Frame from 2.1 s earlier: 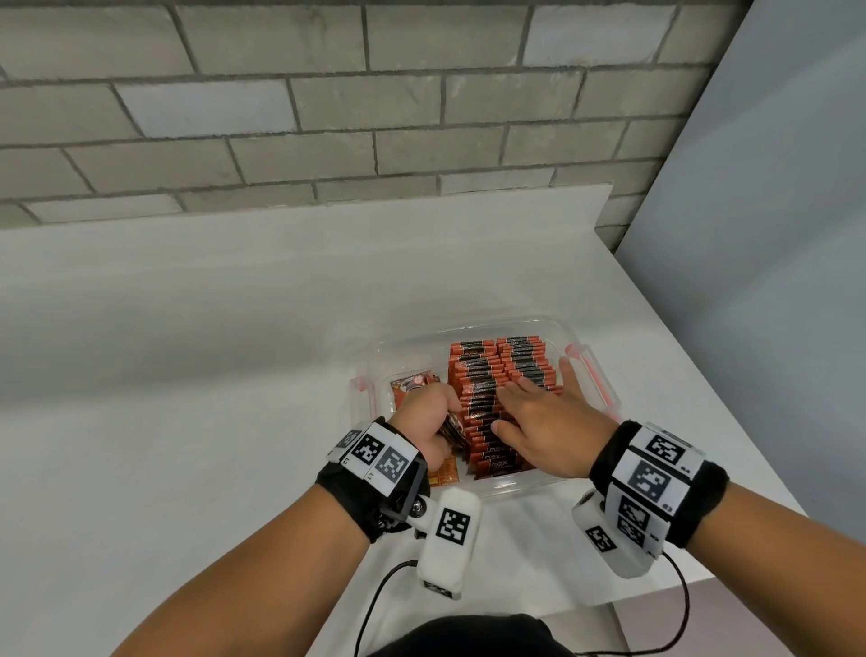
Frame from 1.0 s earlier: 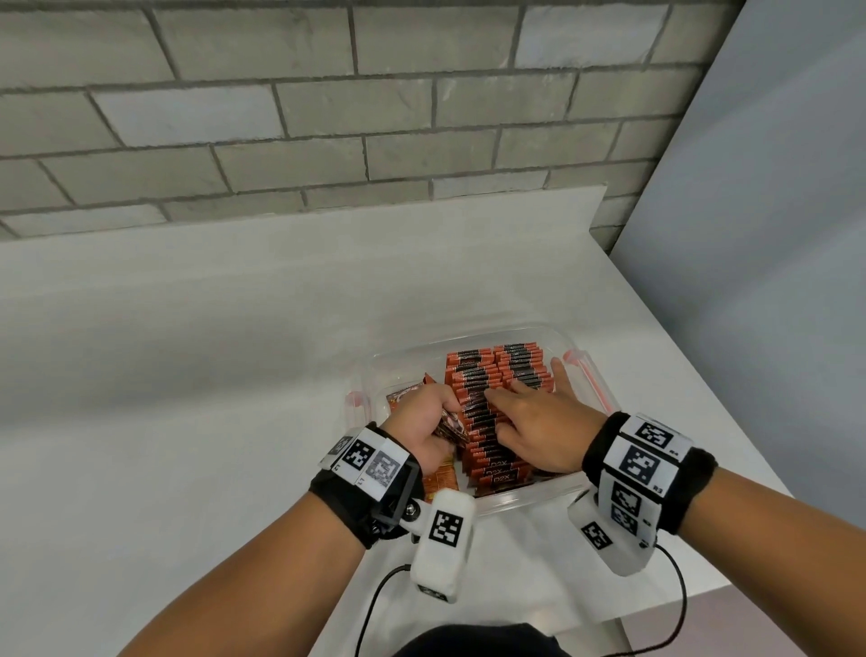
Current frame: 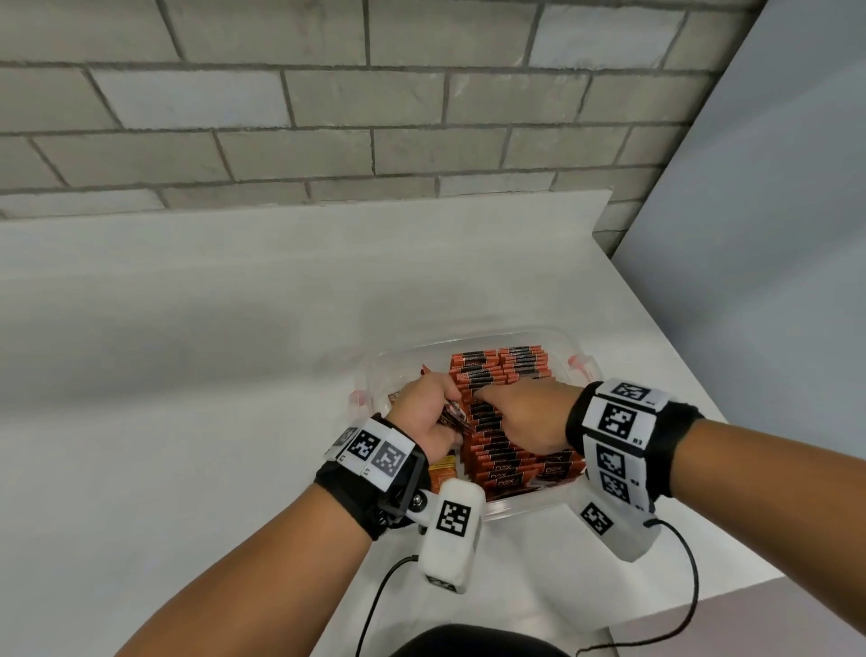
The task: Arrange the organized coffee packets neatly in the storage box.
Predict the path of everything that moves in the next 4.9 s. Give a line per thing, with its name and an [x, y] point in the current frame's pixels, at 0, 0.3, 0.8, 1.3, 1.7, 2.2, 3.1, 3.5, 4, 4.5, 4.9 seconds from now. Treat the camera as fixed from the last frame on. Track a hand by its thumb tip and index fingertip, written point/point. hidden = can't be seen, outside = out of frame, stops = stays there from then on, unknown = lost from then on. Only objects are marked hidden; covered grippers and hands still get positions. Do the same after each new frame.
small stack of orange coffee packets: [453, 416] [453, 415] [447, 413] [450, 406] [447, 406] [427, 375] [406, 420] [400, 412] [401, 408] stops
orange and black coffee packet: hidden hidden hidden hidden hidden hidden [524, 453] [519, 455] [507, 488] stops
left hand: [456, 407]/[470, 390] [457, 406]/[469, 390] [451, 403]/[454, 389] [453, 396]/[458, 381] [450, 396]/[458, 382] [450, 374]/[461, 364] [436, 399]/[446, 393] [426, 392]/[438, 389] [427, 388]/[442, 391] [425, 386]/[438, 386] [421, 384]/[435, 382]
right hand: [503, 420]/[475, 402] [499, 410]/[470, 394] [503, 380]/[476, 361] [495, 392]/[477, 388] [492, 378]/[476, 379] [479, 352]/[468, 336] [530, 417]/[508, 423] [529, 424]/[517, 433] [518, 472]/[501, 478] [522, 474]/[519, 483] [519, 476]/[514, 483]

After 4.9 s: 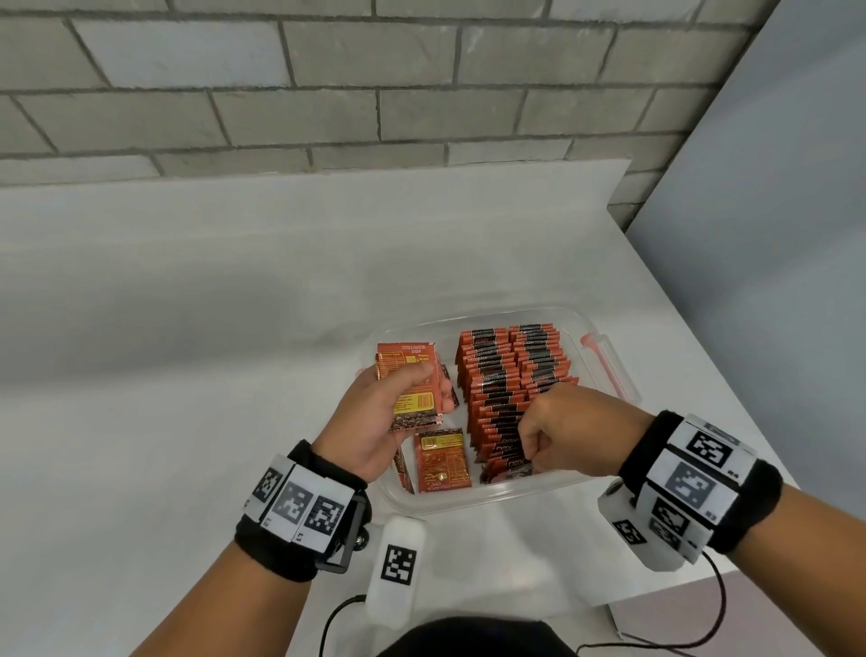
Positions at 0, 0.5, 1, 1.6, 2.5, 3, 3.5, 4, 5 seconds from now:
small stack of orange coffee packets: [410, 383] [437, 387] [463, 389] [458, 356] [426, 352] [427, 355] [429, 356] [432, 359] hidden
orange and black coffee packet: hidden hidden [522, 353] [517, 372] [588, 430] [567, 446] hidden hidden hidden
left hand: [431, 363]/[446, 361] [456, 377]/[466, 364] [493, 340]/[508, 358] [515, 368]/[517, 342] [451, 323]/[463, 321] [452, 328]/[463, 326] [454, 330]/[465, 328] [445, 344]/[454, 338] [544, 368]/[544, 350]
right hand: [529, 456]/[524, 463] [527, 408]/[530, 406] [542, 366]/[554, 357] [528, 388]/[541, 354] [590, 405]/[568, 423] [571, 438]/[547, 452] [590, 423]/[581, 440] [580, 456]/[599, 434] [584, 388]/[602, 366]

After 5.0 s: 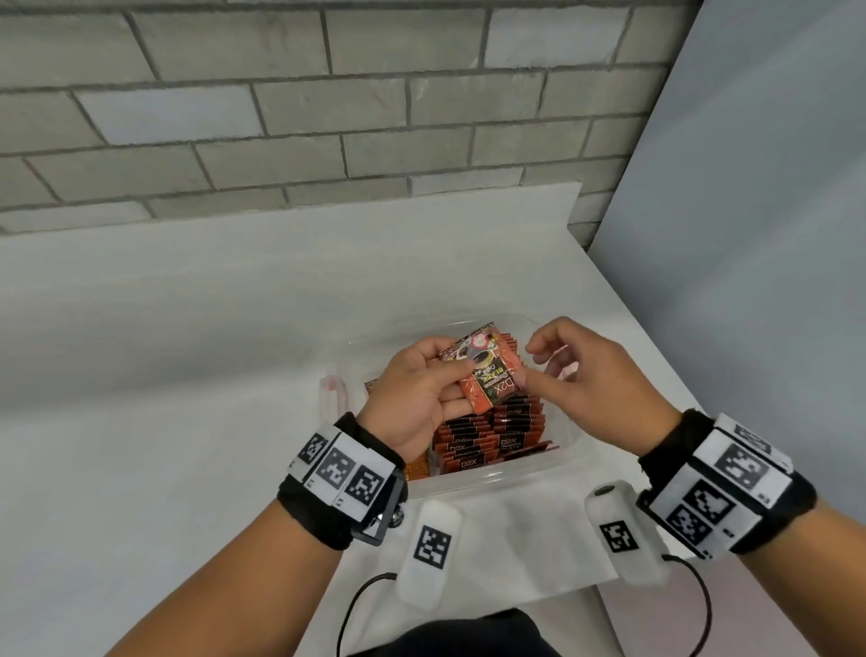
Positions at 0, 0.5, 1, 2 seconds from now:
orange and black coffee packet: [486, 366] [527, 366] [536, 430] hidden
left hand: [476, 361]/[477, 346] [503, 380]/[498, 378] [445, 383]/[459, 384] [455, 382]/[466, 381]
right hand: [511, 376]/[525, 356] [544, 347]/[538, 342] [531, 411]/[518, 428] [520, 444]/[513, 446]

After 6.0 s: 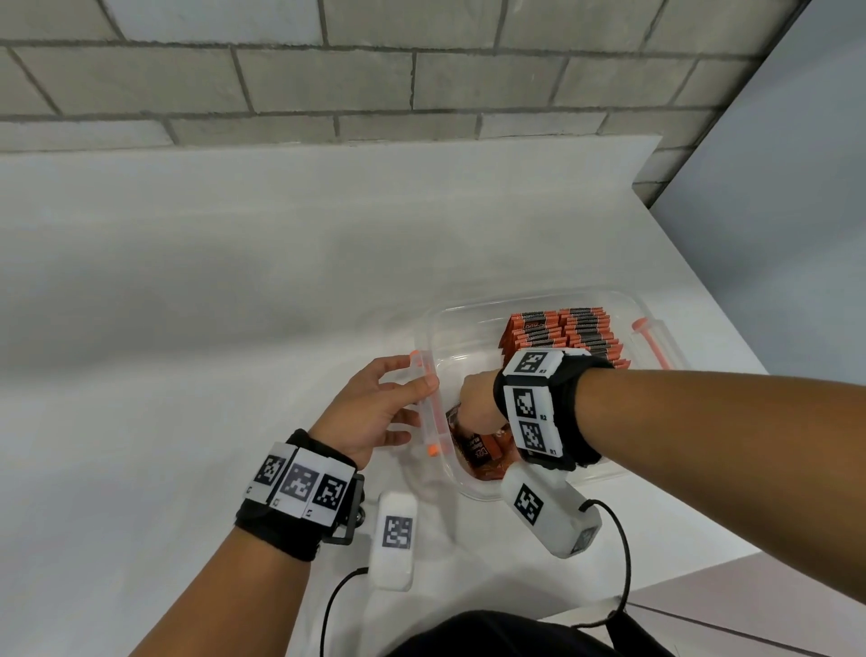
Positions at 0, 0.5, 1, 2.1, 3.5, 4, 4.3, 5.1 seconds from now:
bunch of loose orange coffee packets: hidden [484, 451] [478, 447] [487, 445] [580, 355] [577, 362] [572, 360] [572, 347]
left hand: [436, 374]/[421, 358] [436, 375]/[421, 359] [435, 373]/[421, 361] [433, 371]/[420, 364] [591, 326]/[596, 327] [581, 368]/[571, 321] [594, 355]/[571, 325] [571, 359]/[561, 339]

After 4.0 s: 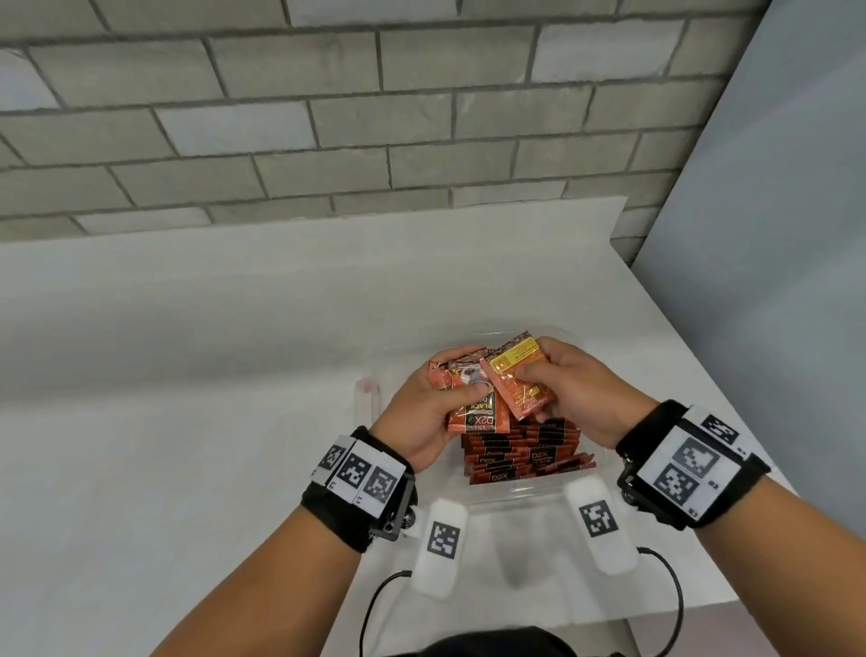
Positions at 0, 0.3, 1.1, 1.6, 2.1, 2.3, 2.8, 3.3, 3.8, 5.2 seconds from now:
bunch of loose orange coffee packets: [487, 386] [478, 383] [478, 371] [474, 371] [474, 364] [474, 357] [480, 362] [473, 369] [479, 374] [471, 369]
left hand: [486, 391]/[485, 351] [486, 376]/[485, 354] [476, 382]/[475, 366] [461, 388]/[472, 364] [433, 342]/[467, 342] [430, 328]/[479, 334] [481, 334]/[503, 340] [495, 346]/[505, 336] [500, 355]/[514, 351] [506, 385]/[509, 338]
right hand: [512, 366]/[502, 359] [493, 378]/[485, 360] [502, 372]/[494, 347] [491, 374]/[477, 353] [477, 367]/[467, 343] [470, 361]/[461, 339] [456, 393]/[465, 334] [455, 411]/[468, 321] [456, 415]/[468, 310] [533, 360]/[529, 345]

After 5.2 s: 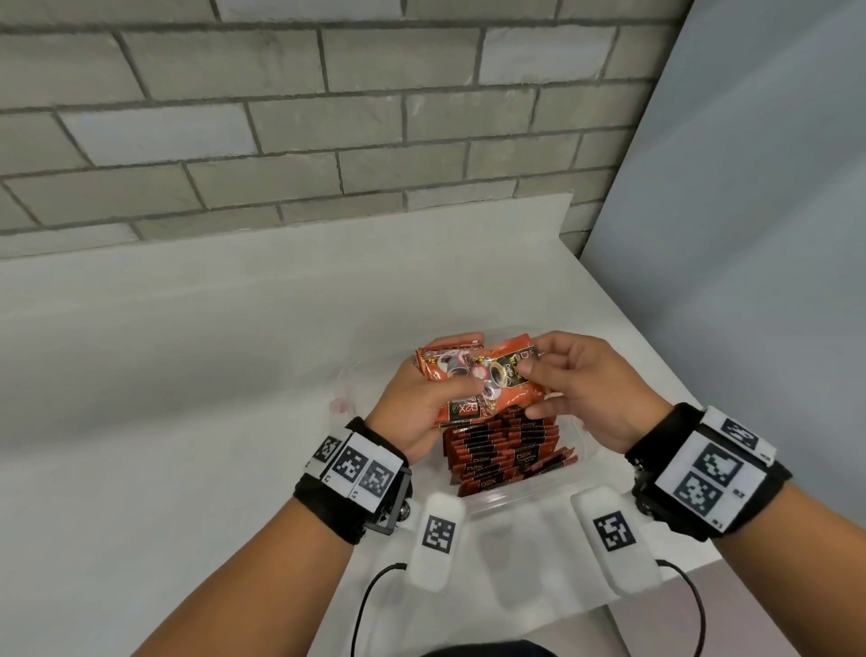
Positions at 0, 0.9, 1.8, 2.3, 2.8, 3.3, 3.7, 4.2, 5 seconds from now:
bunch of loose orange coffee packets: [453, 379] [399, 385] [399, 397] [427, 400] [447, 401] [442, 397] [423, 394] stops
orange and black coffee packet: [509, 374] [546, 458] [540, 463] hidden hidden hidden hidden hidden hidden
orange and black coffee packet: hidden hidden hidden hidden [481, 403] [485, 356] [550, 417] [549, 462] [542, 461]
left hand: [491, 393]/[488, 345] [425, 366]/[430, 335] [423, 371]/[428, 348] [440, 386]/[447, 361] [469, 377]/[482, 359] [473, 385]/[474, 353] [448, 371]/[453, 351] [447, 365]/[455, 346] [440, 364]/[450, 347]
right hand: [515, 365]/[509, 350] [550, 453]/[530, 459] [552, 451]/[551, 459] [530, 399]/[532, 396] [487, 387]/[486, 358] [510, 365]/[511, 358] [559, 393]/[544, 398] [555, 452]/[540, 459] [556, 448]/[556, 451]

